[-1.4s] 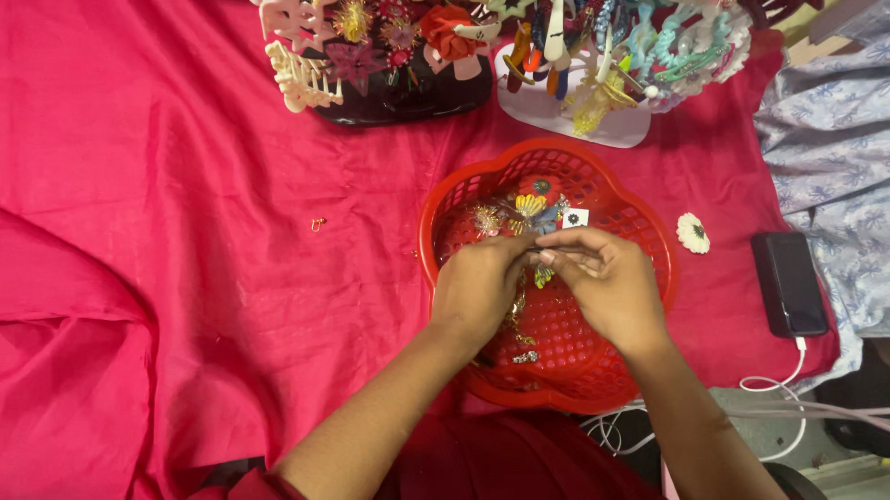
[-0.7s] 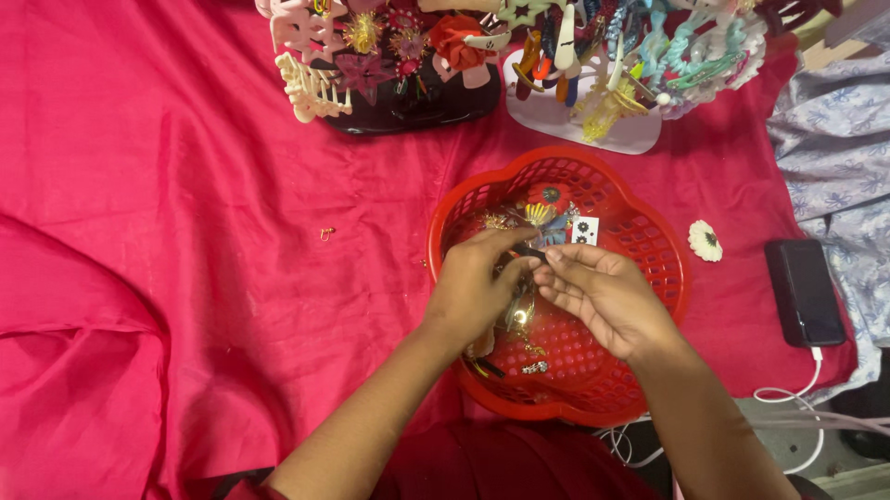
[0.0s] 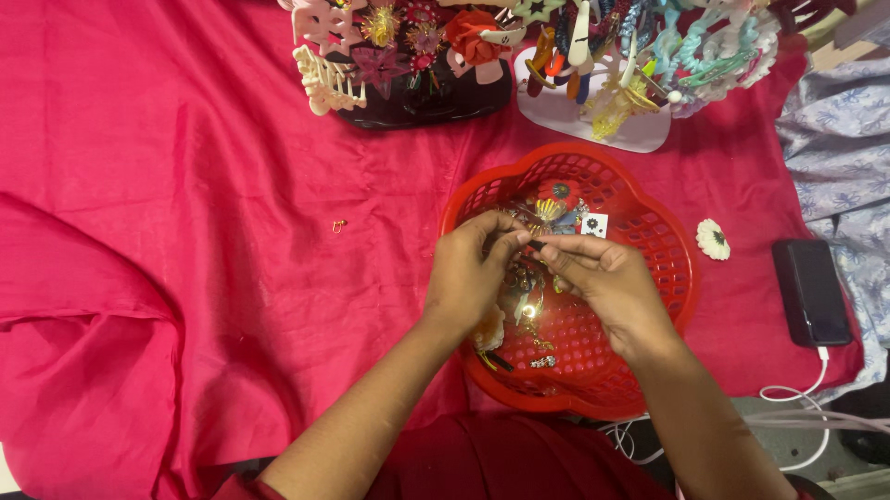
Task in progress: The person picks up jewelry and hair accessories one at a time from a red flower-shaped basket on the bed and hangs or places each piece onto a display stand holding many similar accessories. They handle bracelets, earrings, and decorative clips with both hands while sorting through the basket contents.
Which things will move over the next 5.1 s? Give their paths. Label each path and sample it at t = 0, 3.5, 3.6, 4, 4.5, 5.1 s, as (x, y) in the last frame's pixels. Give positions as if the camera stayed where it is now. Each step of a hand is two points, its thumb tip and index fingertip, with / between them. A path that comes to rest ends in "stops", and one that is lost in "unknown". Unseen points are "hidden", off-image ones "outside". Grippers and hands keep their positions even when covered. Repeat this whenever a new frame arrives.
left hand: (521, 237)/(522, 236) (519, 292)/(521, 283) (520, 290)/(522, 283) (522, 294)/(523, 286) (514, 312)/(521, 290) (513, 332)/(515, 260)

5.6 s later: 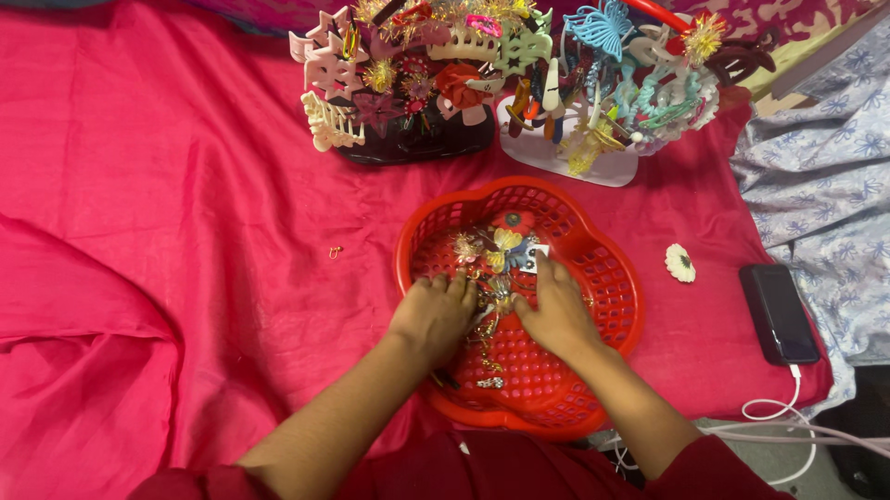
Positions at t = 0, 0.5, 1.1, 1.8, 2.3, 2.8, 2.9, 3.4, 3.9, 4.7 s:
red flower-shaped basket: (520, 306) (473, 308) (420, 298) stops
gold tinsel pom-pom clip: (466, 249) (466, 249) (466, 249) (393, 244) hidden hidden hidden hidden (376, 292) (376, 292)
left hand: (454, 324)/(470, 277) (404, 334)/(417, 293) (376, 297)/(364, 248) (394, 251)/(388, 243) (389, 281)/(387, 227) (396, 244)/(393, 226) (394, 233)/(390, 223) (395, 247)/(399, 246) (360, 346)/(356, 326) (352, 351)/(354, 339)
right hand: (516, 297)/(544, 250) (497, 313)/(494, 297) (480, 320)/(476, 313) (487, 320)/(481, 314) (478, 323)/(473, 319) (481, 317)/(476, 312) stops

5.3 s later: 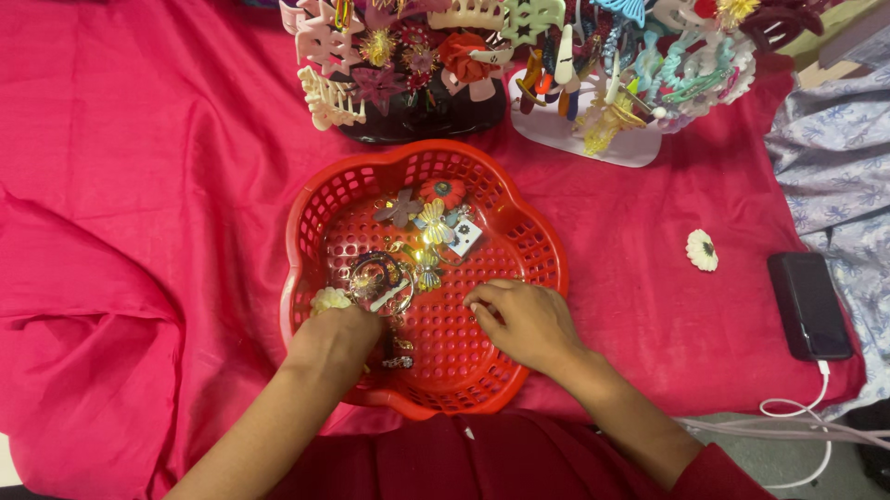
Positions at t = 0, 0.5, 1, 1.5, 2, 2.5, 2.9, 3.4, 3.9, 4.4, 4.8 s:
yellow hair clip: hidden (395, 361) (421, 325) (453, 279) (437, 258) (439, 244) (433, 213) (423, 57) (401, 55) (397, 45) (393, 50)
left hand: (353, 343)/(360, 341) (380, 351)/(382, 343) (439, 295)/(436, 286) (458, 294)/(455, 271) (452, 271)/(441, 266) (444, 246)/(441, 242) (430, 224)/(430, 221) (441, 294)/(432, 294) (430, 292)/(428, 287) stops
right hand: (473, 306)/(471, 302) (474, 309)/(472, 305) (455, 286)/(444, 284) (467, 271)/(463, 265) (468, 266)/(452, 259) (463, 252)/(452, 235) (456, 217)/(451, 199) (437, 64)/(440, 58) (410, 59)/(416, 55) (405, 49)/(411, 44) (401, 51)/(406, 44)

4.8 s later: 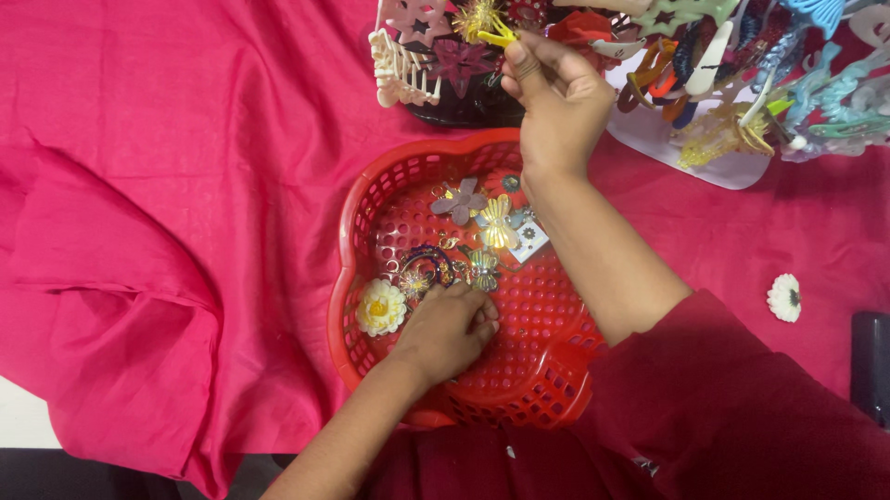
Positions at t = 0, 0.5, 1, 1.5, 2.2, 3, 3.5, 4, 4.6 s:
gold tinsel pom-pom clip: (414, 282) (414, 282) (414, 282) (414, 282) hidden hidden (483, 377) (498, 399) (498, 399)
cream flower clip with yellow center: (381, 307) (381, 307) (381, 307) (381, 307) (381, 307) hidden hidden hidden (471, 338)
left hand: (490, 327)/(488, 320) (491, 326)/(489, 320) (490, 327)/(488, 321) (490, 331)/(488, 323) (476, 389)/(477, 319) (461, 405)/(446, 294) (454, 374)/(482, 335) (443, 385)/(435, 329) (480, 376)/(488, 340)
right hand: (516, 46)/(521, 34) (518, 48)/(523, 37) (495, 46)/(508, 35) (512, 70)/(533, 48) (554, 345)/(566, 301) (523, 409)/(553, 301) (547, 389)/(571, 379) stops

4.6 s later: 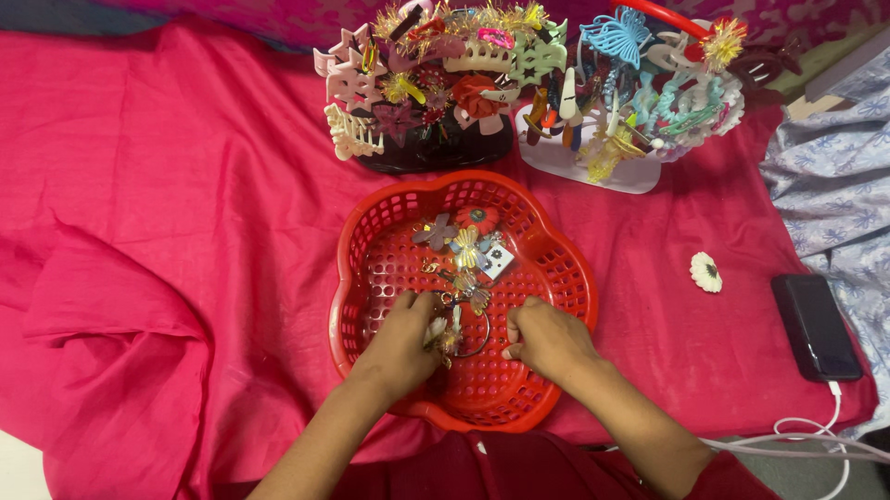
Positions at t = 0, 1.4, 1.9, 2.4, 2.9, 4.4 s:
cream flower clip with yellow center: (435, 331) (497, 316) (486, 331) (488, 330) (488, 332) (474, 312)
thin silver bangle: (463, 329) (463, 329) hidden hidden hidden (476, 298)
left hand: (439, 342)/(441, 311) (405, 356)/(415, 312) (408, 354)/(422, 322) (419, 351)/(432, 318) (425, 353)/(447, 332) (452, 267)/(471, 263)
right hand: (504, 357)/(522, 344) (487, 327)/(493, 305) (486, 348)/(477, 316) (484, 347)/(480, 311) (483, 349)/(479, 310) (488, 276)/(472, 282)

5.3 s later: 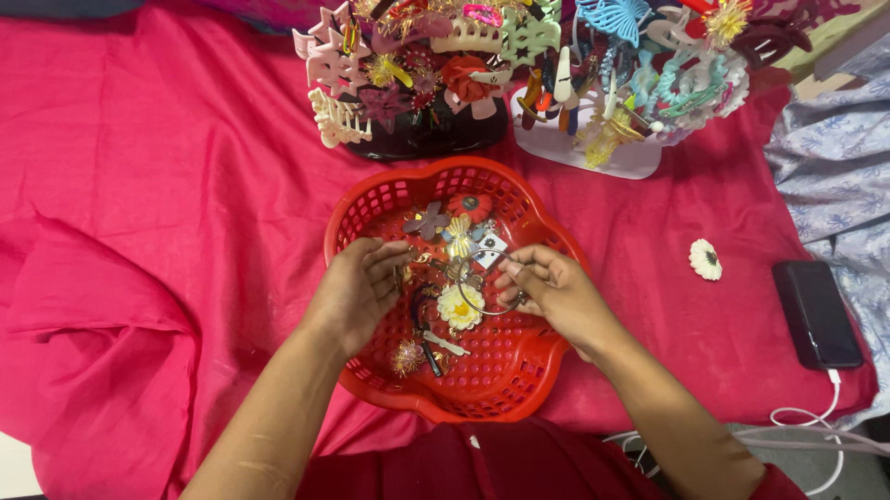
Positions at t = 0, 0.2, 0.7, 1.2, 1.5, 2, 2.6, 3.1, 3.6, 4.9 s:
thin silver bangle: (489, 283) (494, 284) (491, 265) (476, 300) (466, 312) stops
thin dark hair clip: hidden hidden hidden (433, 275) (417, 249) (444, 254) (456, 256) (475, 192) (544, 15) outside
left hand: (374, 243)/(407, 243) (385, 260)/(397, 248) (406, 298)/(408, 265) (412, 282)/(419, 263) (415, 260)/(414, 248) (443, 274)/(445, 253) (450, 268)/(451, 256) (463, 204)/(460, 179) (471, 34)/(475, 1) outside
right hand: (512, 267)/(500, 269) (516, 268)/(507, 270) (511, 283)/(501, 271) (495, 304)/(487, 286) (485, 295)/(478, 276) (457, 257)/(449, 251) (471, 263)/(459, 254) (497, 199)/(489, 188) (544, 27)/(551, 7) outside

